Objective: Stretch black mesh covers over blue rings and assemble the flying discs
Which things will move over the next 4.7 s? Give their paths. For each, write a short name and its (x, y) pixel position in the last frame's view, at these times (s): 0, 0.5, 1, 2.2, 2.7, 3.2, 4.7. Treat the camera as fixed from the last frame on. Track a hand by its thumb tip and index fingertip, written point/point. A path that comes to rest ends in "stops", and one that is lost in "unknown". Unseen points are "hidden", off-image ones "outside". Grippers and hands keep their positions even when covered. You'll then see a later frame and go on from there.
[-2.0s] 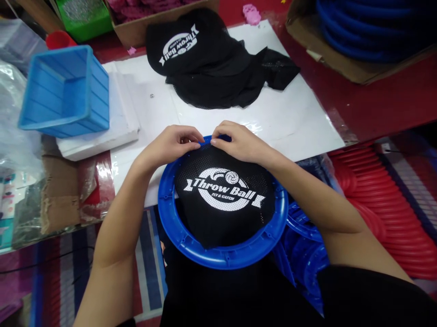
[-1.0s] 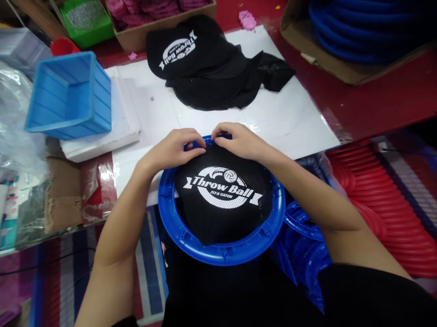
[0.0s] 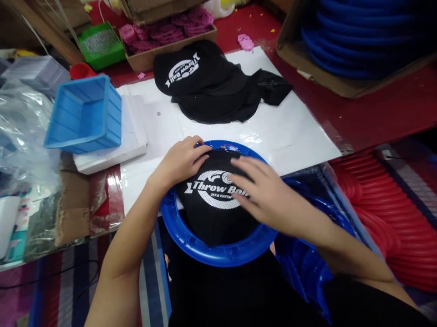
blue ring with black Throw Ball mesh: (220, 201) (216, 168) (218, 168) (205, 183) (215, 203) (220, 210) (219, 208)
left hand: (207, 155)/(211, 151) (180, 149)/(190, 138) (195, 167)/(207, 156) (211, 178)/(217, 164) (202, 172)/(197, 166) (197, 166)/(192, 168) (187, 165)/(191, 164)
right hand: (235, 191)/(223, 177) (258, 203)/(244, 191) (241, 222)/(225, 217) (223, 139)/(212, 138) (213, 153)/(210, 153) (228, 170)/(231, 167) (227, 155)/(224, 158)

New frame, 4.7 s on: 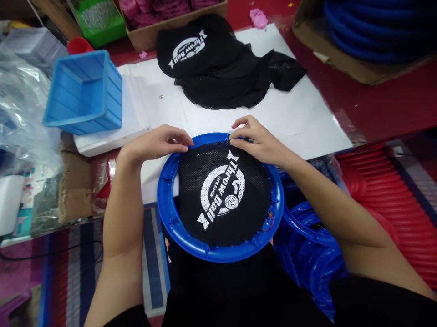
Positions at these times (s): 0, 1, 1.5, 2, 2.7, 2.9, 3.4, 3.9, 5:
blue ring with black Throw Ball mesh: (220, 195) (220, 197) (218, 191) (220, 201) (220, 201) (220, 201) (219, 201) (219, 204) (221, 205)
left hand: (189, 151)/(193, 150) (187, 153)/(185, 151) (195, 155)/(201, 155) (205, 163)/(204, 161) (197, 149)/(200, 150) (196, 150)/(199, 151) (194, 152)/(199, 155) (203, 153)/(203, 156) (202, 153)/(199, 156)
right hand: (231, 141)/(228, 145) (229, 142)/(229, 147) (231, 142)/(231, 143) (229, 158)/(210, 159) (218, 144)/(220, 149) (218, 144)/(221, 149) (221, 145)/(216, 146) (208, 151)/(206, 153) (206, 151)/(208, 151)

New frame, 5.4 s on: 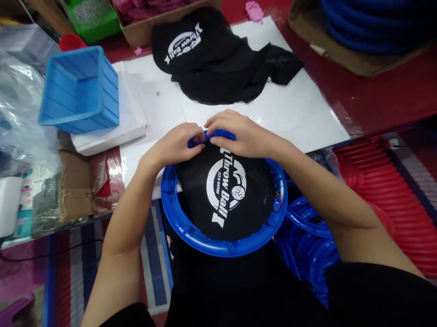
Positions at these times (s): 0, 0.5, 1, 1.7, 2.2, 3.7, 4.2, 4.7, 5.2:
blue ring with black Throw Ball mesh: (224, 191) (217, 172) (230, 172) (216, 175) (215, 179) (228, 185) stops
left hand: (203, 146)/(202, 146) (189, 146)/(217, 147) (216, 165)/(218, 158) (210, 171)/(200, 160) (209, 178)/(226, 146) (200, 140)/(200, 143) (200, 136)/(199, 140) (200, 136)/(204, 130) (199, 136)/(202, 134)
right hand: (213, 142)/(207, 141) (236, 227)/(219, 224) (284, 181)/(262, 183) (249, 192)/(242, 184) (251, 153)/(241, 165) (239, 132)/(237, 138) (238, 129)/(241, 135) stops

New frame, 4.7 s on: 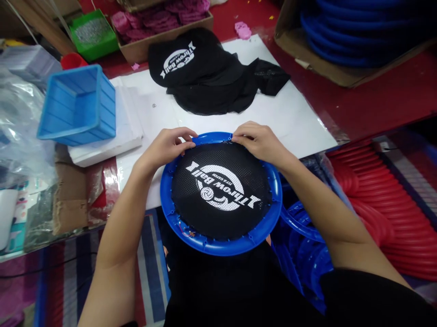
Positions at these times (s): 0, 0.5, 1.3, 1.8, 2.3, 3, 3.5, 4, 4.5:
left hand: (194, 146)/(198, 140) (193, 145)/(196, 144) (202, 148)/(205, 150) (202, 140)/(207, 142) (202, 142)/(206, 141) (201, 141)/(206, 142) (198, 141)/(206, 144) (197, 140)/(205, 144) (209, 141)/(209, 144)
right hand: (231, 138)/(231, 143) (231, 140)/(233, 144) (221, 144)/(223, 148) (222, 138)/(224, 142) (222, 141)/(225, 142) (222, 142)/(225, 143) (223, 141)/(225, 143) (222, 140)/(224, 143) (213, 139)/(213, 142)

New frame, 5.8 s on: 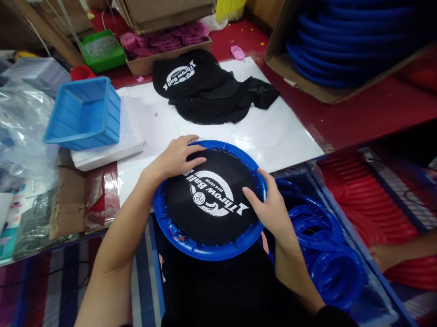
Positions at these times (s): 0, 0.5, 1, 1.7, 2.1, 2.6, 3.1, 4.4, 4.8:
blue ring with black Throw Ball mesh: (210, 198) (209, 190) (210, 192) (202, 188) (203, 182) (202, 187) (204, 186) (202, 201) (207, 211)
blue ribbed outer ring: hidden hidden hidden hidden outside outside (269, 38) (200, 193) (204, 193)
left hand: (203, 159)/(205, 152) (212, 152)/(214, 144) (216, 149)/(219, 151) (196, 140)/(203, 140) (198, 141)/(203, 141) (197, 142)/(204, 141) (120, 206)/(119, 197) (207, 239)/(185, 200) (216, 248)/(176, 191)
right hand: (244, 187)/(254, 168) (245, 184)/(251, 169) (245, 184)/(251, 170) (386, 11)/outside outside outside/(345, 9) (305, 151)/(307, 143) (253, 222)/(217, 194) (264, 227)/(236, 183)

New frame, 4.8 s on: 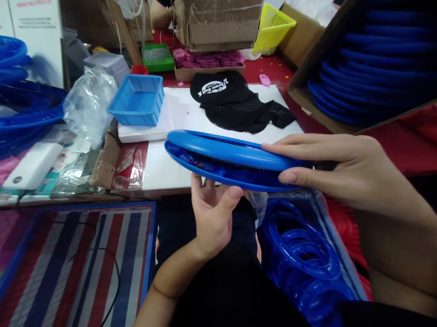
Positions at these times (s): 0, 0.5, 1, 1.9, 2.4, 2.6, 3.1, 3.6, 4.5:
blue ring with black Throw Ball mesh: (236, 166) (230, 165) (229, 167) (219, 182) (234, 171) (232, 172) (230, 171) (234, 171) (220, 177)
blue ribbed outer ring: (238, 153) (232, 159) (231, 162) (227, 171) (236, 169) (234, 166) (232, 167) (235, 169) (220, 178)
left hand: (241, 185)/(211, 156) (224, 192)/(202, 160) (227, 193)/(207, 164) (234, 235)/(215, 195) (255, 198)/(224, 158) (253, 197)/(223, 158) (246, 195)/(213, 154) (245, 199)/(213, 156) (204, 198)/(196, 191)
right hand: (276, 177)/(262, 147) (293, 192)/(280, 161) (292, 201)/(278, 168) (274, 222)/(268, 197) (311, 202)/(298, 177) (312, 197)/(291, 171) (313, 205)/(285, 167) (310, 204)/(289, 176) (247, 222)/(236, 216)

